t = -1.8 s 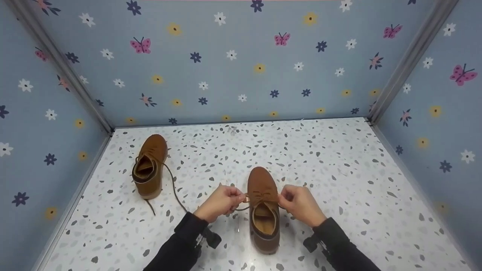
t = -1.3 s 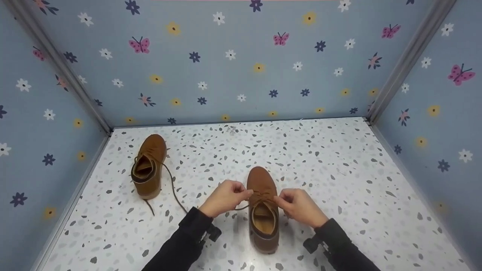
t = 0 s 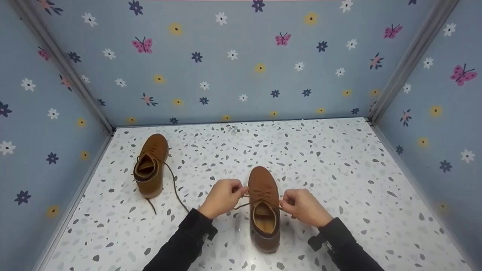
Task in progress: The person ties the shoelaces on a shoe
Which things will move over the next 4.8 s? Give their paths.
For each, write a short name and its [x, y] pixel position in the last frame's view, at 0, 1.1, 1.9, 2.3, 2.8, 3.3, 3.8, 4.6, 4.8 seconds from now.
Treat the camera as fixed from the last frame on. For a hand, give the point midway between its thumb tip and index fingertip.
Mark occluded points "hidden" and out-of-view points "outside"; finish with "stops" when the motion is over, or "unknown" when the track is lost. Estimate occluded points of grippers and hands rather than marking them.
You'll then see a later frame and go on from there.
left hand: [238, 189] [238, 189] [229, 196] [232, 191] [228, 192] [224, 196] [224, 197] [228, 198] [231, 207]
right hand: [278, 202] [280, 198] [287, 202] [285, 199] [289, 200] [288, 204] [287, 205] [287, 199] [287, 207]

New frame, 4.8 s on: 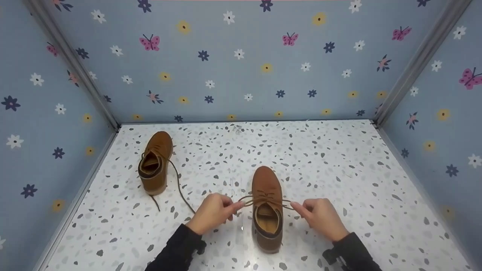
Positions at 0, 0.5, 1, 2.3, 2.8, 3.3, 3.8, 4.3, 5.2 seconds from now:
brown suede lace-up shoe: [267, 209] [267, 209] [272, 195] [285, 153] stops
left hand: [235, 206] [256, 213] [267, 199] [280, 158] [280, 157] [275, 158] [225, 154] [147, 147] [139, 165]
right hand: [291, 208] [272, 220] [274, 204] [286, 160] [287, 159] [288, 159] [299, 167] [292, 177] [287, 184]

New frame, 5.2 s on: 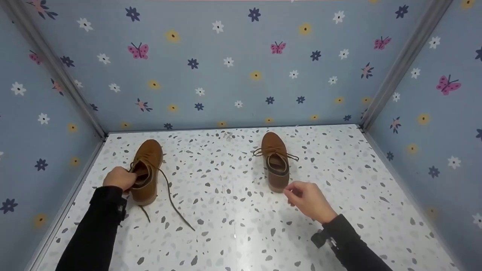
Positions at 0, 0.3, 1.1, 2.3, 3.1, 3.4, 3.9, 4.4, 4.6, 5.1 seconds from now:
brown suede lace-up shoe: [146, 172] [146, 173] [198, 155] [248, 214] [256, 225] stops
left hand: [128, 174] [128, 171] [176, 149] [228, 203] [240, 216] [243, 209] [243, 198] [226, 192] [221, 192] [219, 185]
right hand: [279, 190] [275, 191] [253, 176] [270, 200] [269, 211] [270, 211] [278, 208] [286, 199] [288, 190] [290, 182]

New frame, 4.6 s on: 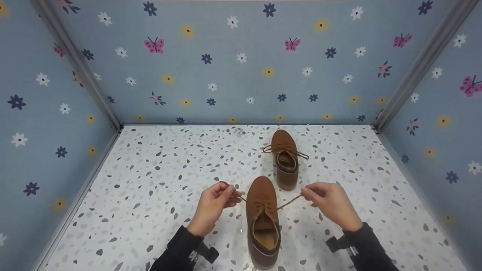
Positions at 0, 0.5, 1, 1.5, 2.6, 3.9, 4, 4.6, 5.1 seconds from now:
left hand: [230, 186] [227, 179] [256, 166] [292, 185] [225, 164] [253, 198] [254, 198] [257, 201] [258, 200]
right hand: [296, 187] [299, 180] [310, 174] [315, 171] [240, 155] [286, 200] [288, 191] [305, 173] [297, 187]

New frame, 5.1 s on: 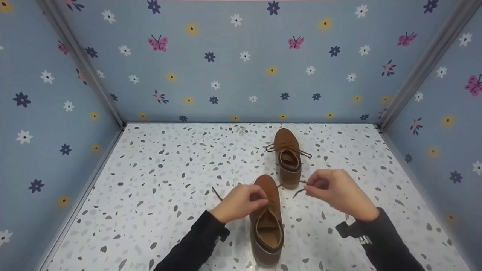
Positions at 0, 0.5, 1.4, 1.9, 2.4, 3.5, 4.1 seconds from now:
left hand: [261, 198] [260, 197] [257, 198] [257, 200] [255, 201] [254, 206] [249, 206]
right hand: [300, 186] [280, 203] [269, 206] [266, 195] [268, 199] [271, 206] [289, 202]

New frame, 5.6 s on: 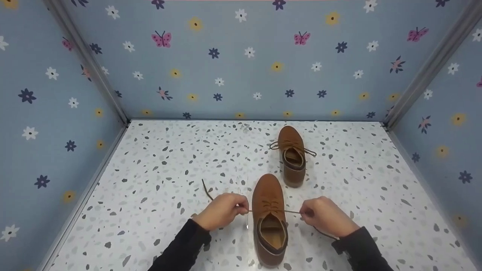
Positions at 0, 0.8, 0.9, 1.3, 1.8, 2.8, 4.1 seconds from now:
left hand: [243, 208] [245, 207] [245, 200] [248, 178] [250, 190] [252, 189] [253, 198]
right hand: [297, 212] [294, 215] [293, 215] [294, 211] [293, 210] [300, 183] [254, 193]

